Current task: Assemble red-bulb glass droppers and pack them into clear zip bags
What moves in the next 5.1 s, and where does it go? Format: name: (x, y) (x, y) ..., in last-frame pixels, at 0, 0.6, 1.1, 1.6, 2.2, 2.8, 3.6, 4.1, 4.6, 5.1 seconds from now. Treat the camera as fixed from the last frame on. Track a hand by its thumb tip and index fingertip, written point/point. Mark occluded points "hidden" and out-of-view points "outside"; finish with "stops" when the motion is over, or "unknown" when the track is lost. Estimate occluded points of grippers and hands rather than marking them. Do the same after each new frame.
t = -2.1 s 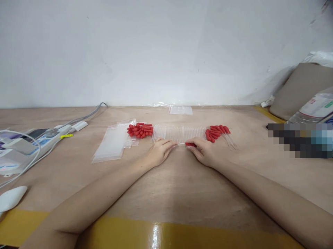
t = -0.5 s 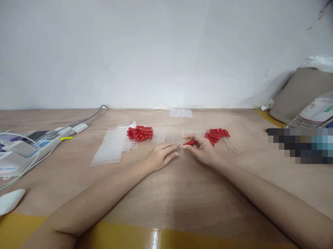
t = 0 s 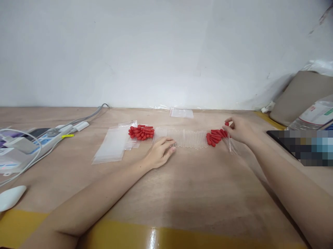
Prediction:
red rubber bulb: hidden (214, 132) (212, 128) (198, 139) (188, 149) stops
left hand: (174, 149)/(178, 142) (172, 139)/(171, 139) (185, 134)/(179, 132) (184, 131)/(180, 130) (174, 150)/(176, 147) (174, 153)/(179, 150) (179, 154)/(181, 152) (177, 155)/(181, 150) (178, 153)/(179, 154) (179, 154)/(181, 150)
right hand: (225, 126)/(226, 123) (214, 135)/(216, 139) (211, 129)/(208, 125) (197, 142)/(194, 140) (186, 151)/(182, 148) (185, 153)/(183, 153) (183, 155)/(181, 154) (184, 154)/(179, 153) (185, 154)/(180, 153) (188, 145)/(182, 153)

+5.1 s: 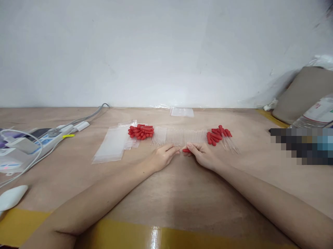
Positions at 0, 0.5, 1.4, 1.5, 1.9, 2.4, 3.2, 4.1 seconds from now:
red rubber bulb: (186, 150) (209, 127) hidden hidden hidden hidden hidden hidden
clear glass dropper tube: (178, 151) (194, 134) hidden hidden hidden hidden hidden hidden
red rubber bulb: hidden hidden (215, 131) (215, 131) (214, 131) (205, 130) (188, 146) (188, 148)
clear glass dropper tube: hidden hidden hidden hidden hidden (182, 128) (176, 146) (178, 148)
left hand: (178, 153)/(181, 149) (176, 147)/(175, 138) (184, 135)/(178, 134) (184, 136)/(178, 134) (184, 136)/(178, 134) (180, 132)/(177, 133) (170, 147)/(172, 145) (172, 149)/(177, 149)
right hand: (187, 144)/(181, 153) (209, 125)/(205, 119) (215, 135)/(219, 136) (215, 136)/(219, 138) (215, 135)/(219, 138) (203, 132)/(202, 129) (187, 149)/(185, 148) (188, 150)/(184, 151)

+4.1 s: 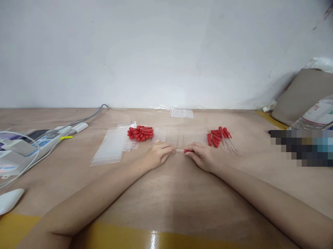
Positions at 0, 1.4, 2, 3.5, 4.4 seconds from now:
red rubber bulb: (188, 150) (228, 119) (224, 126) hidden hidden
clear glass dropper tube: (178, 150) (222, 133) (225, 142) hidden hidden
left hand: (172, 151)/(177, 151) (178, 150)/(178, 143) (178, 151)/(178, 149) (185, 134)/(181, 133) (176, 149)/(179, 146)
right hand: (188, 152)/(184, 153) (228, 113)/(226, 110) (218, 124)/(216, 124) (191, 151)/(189, 150) (191, 150)/(187, 149)

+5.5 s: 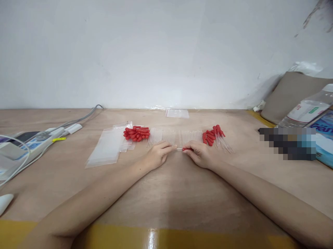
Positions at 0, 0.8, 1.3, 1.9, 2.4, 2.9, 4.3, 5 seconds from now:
red rubber bulb: (186, 149) (186, 151) (189, 139) (222, 123) hidden hidden hidden hidden
clear glass dropper tube: (177, 149) (177, 151) (177, 144) (224, 139) hidden hidden hidden hidden
red rubber bulb: hidden hidden hidden hidden hidden (210, 127) (185, 147) (185, 153)
left hand: (167, 150)/(178, 148) (173, 151)/(179, 150) (176, 150)/(179, 141) (174, 147)/(176, 141) (171, 144)/(170, 142) (182, 136)/(176, 132) (167, 149)/(174, 147) (167, 152)/(176, 151)
right hand: (185, 150)/(182, 152) (183, 153)/(182, 153) (184, 141)/(185, 139) (216, 124)/(219, 125) (206, 130)/(208, 129) (207, 126)/(208, 128) (184, 149)/(181, 149) (183, 155)/(182, 155)

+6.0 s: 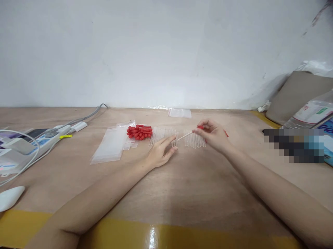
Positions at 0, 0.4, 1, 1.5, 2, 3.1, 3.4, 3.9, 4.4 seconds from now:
red rubber bulb: (200, 127) (224, 124) hidden hidden hidden hidden hidden hidden hidden
clear glass dropper tube: (185, 136) (225, 139) hidden hidden hidden hidden hidden hidden hidden
red rubber bulb: hidden hidden (209, 132) (209, 131) (205, 126) (187, 147) (187, 148) (186, 148) (188, 144)
clear glass dropper tube: hidden hidden hidden hidden (183, 129) (177, 147) (178, 148) (177, 149) (177, 145)
left hand: (176, 149)/(178, 136) (177, 149)/(179, 142) (176, 148)/(177, 144) (181, 135)/(176, 134) (180, 131)/(178, 130) (173, 148)/(178, 146) (174, 150)/(180, 148) (176, 151)/(181, 149) (178, 149)/(181, 142)
right hand: (195, 128)/(196, 125) (221, 125)/(221, 123) (206, 133)/(208, 136) (207, 134)/(208, 131) (204, 129)/(206, 125) (185, 147)/(182, 148) (186, 149)/(183, 150) (183, 150)/(182, 151) (182, 147)/(181, 144)

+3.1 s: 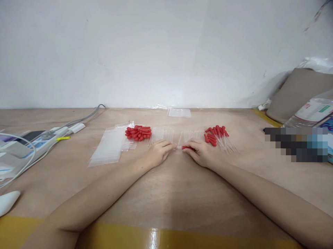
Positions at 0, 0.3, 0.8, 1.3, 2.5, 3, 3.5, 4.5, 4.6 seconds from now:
red rubber bulb: hidden hidden hidden hidden hidden (209, 131) (196, 132) (185, 146) (186, 147)
clear glass dropper tube: hidden hidden hidden hidden hidden (177, 133) (171, 141) (175, 146) (175, 147)
left hand: (173, 149)/(177, 146) (174, 151)/(180, 149) (176, 152)/(181, 150) (178, 149)/(180, 142) (183, 137)/(178, 137) (174, 137)/(172, 136) (164, 144)/(168, 142) (165, 148)/(174, 146) (164, 148)/(175, 146)
right hand: (185, 148)/(181, 149) (186, 150)/(182, 151) (183, 151)/(181, 152) (182, 148)/(180, 145) (216, 127)/(211, 126) (211, 128)/(207, 129) (194, 135)/(192, 131) (183, 148)/(180, 148) (184, 148)/(181, 149)

